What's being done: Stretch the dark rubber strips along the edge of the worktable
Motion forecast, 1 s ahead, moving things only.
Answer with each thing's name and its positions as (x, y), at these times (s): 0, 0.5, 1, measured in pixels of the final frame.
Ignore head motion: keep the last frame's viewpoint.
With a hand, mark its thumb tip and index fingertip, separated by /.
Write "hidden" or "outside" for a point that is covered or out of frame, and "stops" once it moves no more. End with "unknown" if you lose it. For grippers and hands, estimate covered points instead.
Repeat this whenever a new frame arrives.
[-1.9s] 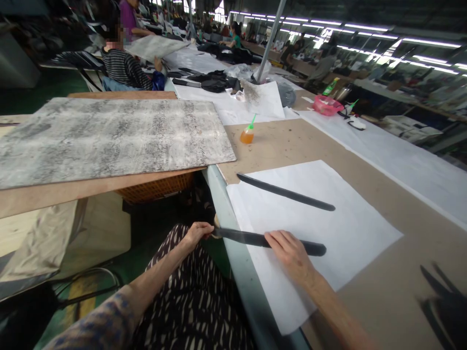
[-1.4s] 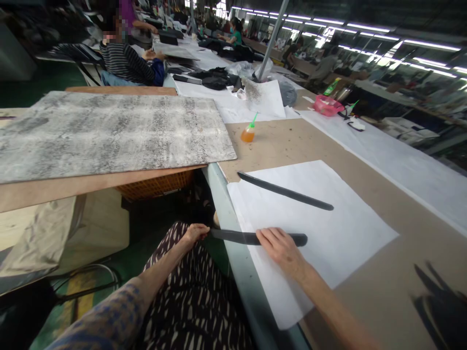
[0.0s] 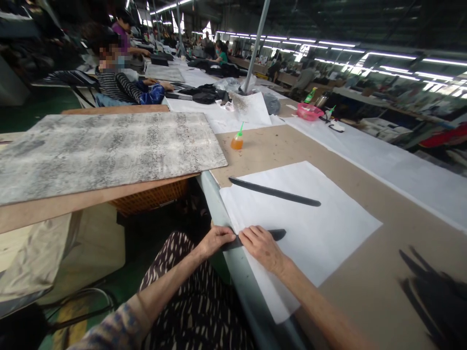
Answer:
dark rubber strip: (235, 242) (229, 240) (215, 241)
left hand: (236, 236)/(233, 243) (232, 235)/(229, 242) (216, 237)/(212, 244)
right hand: (248, 237)/(243, 237) (266, 238)/(257, 236) (259, 237)/(250, 234)

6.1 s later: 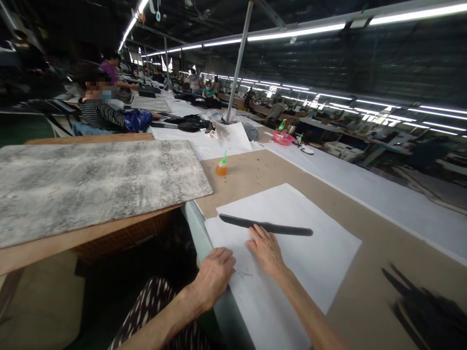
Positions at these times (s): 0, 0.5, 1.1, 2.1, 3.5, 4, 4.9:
dark rubber strip: (265, 227) (269, 261) (278, 268) (278, 269) (276, 264) (283, 274) (267, 275)
left hand: (232, 269)/(235, 267) (244, 286)/(241, 264) (248, 286)/(245, 267) (223, 248)/(230, 250) (215, 257)/(227, 255) (207, 252)/(220, 251) (210, 260)/(210, 270)
right hand: (250, 241)/(251, 229) (256, 280)/(256, 265) (289, 278)/(292, 284) (247, 252)/(242, 250) (245, 260)/(235, 252) (254, 268)/(241, 259) (247, 271)/(237, 267)

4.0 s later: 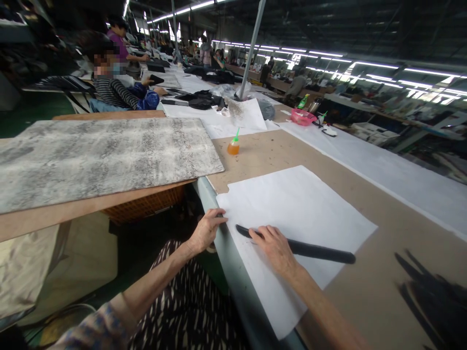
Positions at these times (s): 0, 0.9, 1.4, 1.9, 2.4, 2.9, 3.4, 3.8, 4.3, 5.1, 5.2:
dark rubber strip: (291, 246) (276, 246) (269, 245) (254, 246) (246, 247) (239, 246) (237, 249) (236, 248) (231, 249) (221, 249) (221, 249)
left hand: (219, 222)/(230, 222) (221, 229)/(221, 238) (214, 233)/(214, 240) (207, 238)/(206, 245) (206, 241)/(204, 247) (200, 233)/(202, 236) (231, 240)/(228, 249) (232, 242)/(230, 249) (229, 242)/(226, 249) (219, 243)/(216, 251) (218, 244)/(215, 251)
right hand: (262, 239)/(250, 231) (256, 241)/(246, 237) (261, 244)/(251, 239) (252, 246)/(242, 242) (255, 245)/(246, 241) (248, 246)/(240, 243) (245, 246)/(240, 246) (261, 246)/(252, 243) (266, 249)/(256, 247) (261, 247)/(252, 244) (256, 248)/(248, 245)

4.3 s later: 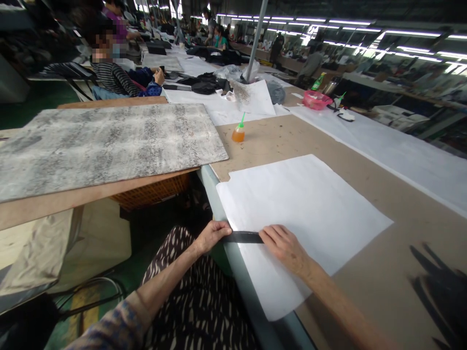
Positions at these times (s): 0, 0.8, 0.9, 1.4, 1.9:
dark rubber strip: (233, 236) (224, 236) (223, 236) (221, 236) (206, 240)
left hand: (231, 230)/(228, 237) (222, 230)/(219, 238) (221, 231)/(218, 238) (219, 232)/(217, 239) (204, 234)/(201, 242)
right hand: (269, 238)/(259, 235) (264, 235)/(255, 233) (259, 236)/(250, 233) (265, 238)/(256, 235) (261, 239)/(253, 239)

